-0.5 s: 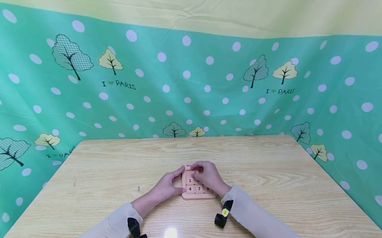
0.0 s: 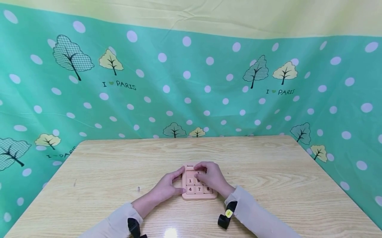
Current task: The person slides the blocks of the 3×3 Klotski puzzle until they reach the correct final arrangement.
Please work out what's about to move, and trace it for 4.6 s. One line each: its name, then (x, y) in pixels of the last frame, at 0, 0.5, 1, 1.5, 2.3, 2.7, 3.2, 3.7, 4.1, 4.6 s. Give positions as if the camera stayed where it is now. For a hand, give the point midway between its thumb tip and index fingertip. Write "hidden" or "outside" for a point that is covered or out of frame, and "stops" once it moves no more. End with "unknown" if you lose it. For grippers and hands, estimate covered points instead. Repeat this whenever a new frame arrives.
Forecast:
wooden number 4 tile: (190, 189) (190, 189) (190, 189) (190, 189) (190, 189) (190, 189) (190, 189) (190, 189) (190, 185) (190, 181)
right hand: (192, 173) (189, 178) (188, 181) (188, 180) (188, 174) (188, 180) (190, 190) (190, 190) (189, 186) (188, 181)

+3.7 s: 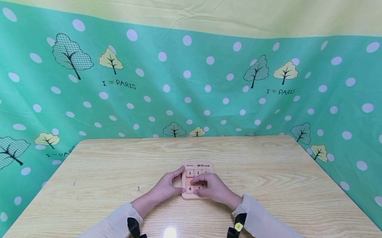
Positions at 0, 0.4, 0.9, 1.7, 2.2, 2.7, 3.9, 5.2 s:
wooden number 4 tile: (190, 188) (190, 185) (189, 180) stops
wooden number 7 tile: (199, 188) (199, 188) (199, 188) (199, 188) (199, 188) (198, 189) (190, 189) (190, 189)
right hand: (190, 190) (189, 185) (188, 181) (200, 187) (201, 189) (199, 190) (192, 190) (208, 190)

